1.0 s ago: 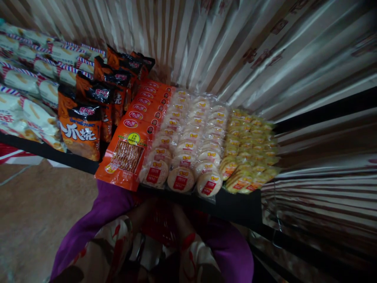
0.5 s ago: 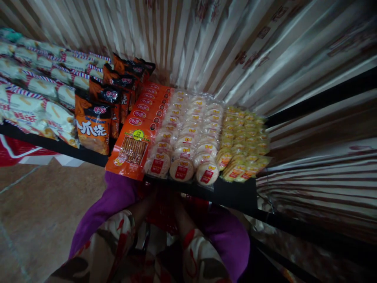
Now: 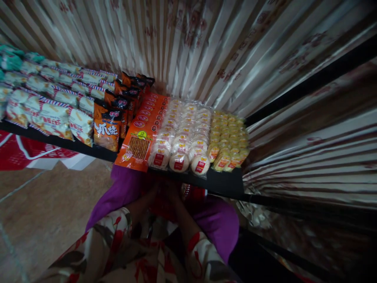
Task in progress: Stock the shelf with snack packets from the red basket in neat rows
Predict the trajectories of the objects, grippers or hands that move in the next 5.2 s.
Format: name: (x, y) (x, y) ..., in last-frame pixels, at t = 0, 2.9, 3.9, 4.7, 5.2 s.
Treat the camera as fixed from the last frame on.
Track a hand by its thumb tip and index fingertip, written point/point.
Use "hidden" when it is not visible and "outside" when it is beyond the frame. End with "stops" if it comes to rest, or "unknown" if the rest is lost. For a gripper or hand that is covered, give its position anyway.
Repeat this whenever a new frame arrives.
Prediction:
small yellow snack packet: hidden (172, 200) (188, 193) (213, 188) (230, 184)
left hand: (163, 179)/(164, 185) (167, 199)/(170, 197) (183, 206)/(182, 196) (211, 196)/(209, 190) (219, 191)/(230, 188)
right hand: (163, 186)/(159, 185) (180, 206)/(174, 188) (194, 202)/(195, 179) (212, 194)/(216, 183) (228, 188)/(234, 180)

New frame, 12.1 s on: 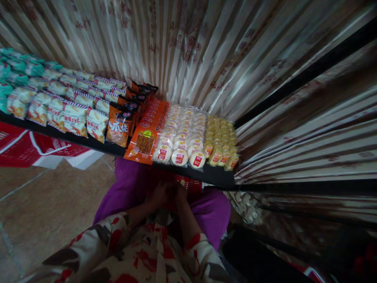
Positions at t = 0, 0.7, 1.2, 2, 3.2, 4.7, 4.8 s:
small yellow snack packet: hidden (172, 188) (175, 188) (173, 182) (207, 175) (209, 158) (209, 158)
left hand: (164, 193)/(171, 185) (164, 197)/(174, 189) (166, 194)/(173, 190) (172, 186)/(177, 187) (196, 179)/(201, 172) (195, 175)/(200, 168) (195, 174)/(200, 168)

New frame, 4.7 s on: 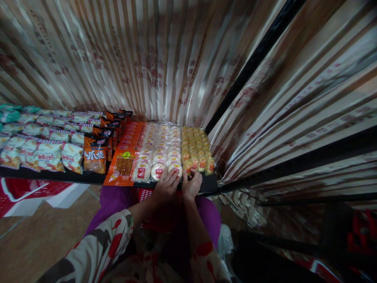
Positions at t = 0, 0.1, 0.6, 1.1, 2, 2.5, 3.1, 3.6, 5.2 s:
left hand: (176, 186)/(180, 178) (176, 186)/(181, 178) (182, 181)/(187, 175) (184, 178)/(188, 171) (186, 179)/(189, 173) (186, 179)/(187, 172) (187, 179)/(187, 171) (187, 179)/(187, 171) (185, 201)/(188, 190)
right hand: (186, 171)/(190, 170) (186, 170)/(190, 170) (187, 169)/(190, 170) (189, 172)/(188, 170) (193, 175)/(191, 169) (194, 175)/(194, 169) (194, 176)/(193, 169) (194, 176)/(193, 169) (187, 189)/(184, 185)

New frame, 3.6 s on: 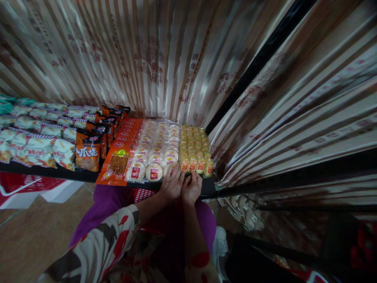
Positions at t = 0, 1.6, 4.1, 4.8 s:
left hand: (184, 181)/(184, 172) (180, 204)/(183, 192) unknown
right hand: (191, 178)/(191, 170) (182, 191)/(180, 187) (155, 212)/(157, 209) (155, 199)/(158, 197)

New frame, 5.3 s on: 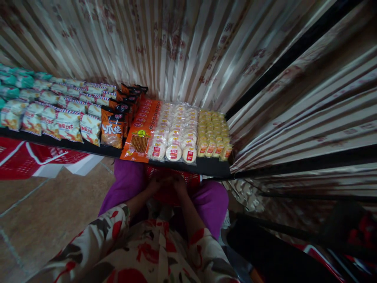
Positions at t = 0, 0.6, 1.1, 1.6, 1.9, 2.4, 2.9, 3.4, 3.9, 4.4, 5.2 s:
small yellow snack packet: hidden (170, 180) (172, 181) (176, 182) (179, 181) (186, 180) (197, 176) (208, 170) (213, 165) (216, 164) (222, 156)
right hand: (174, 180)/(171, 176) (175, 178)/(173, 173) (177, 180)/(177, 176) (180, 181)/(180, 181) (181, 182)/(183, 181) (182, 182)/(191, 178) (193, 178)/(202, 174) (204, 172)/(213, 167) (210, 167)/(219, 162) (213, 165)/(220, 161) (220, 159)/(227, 155)

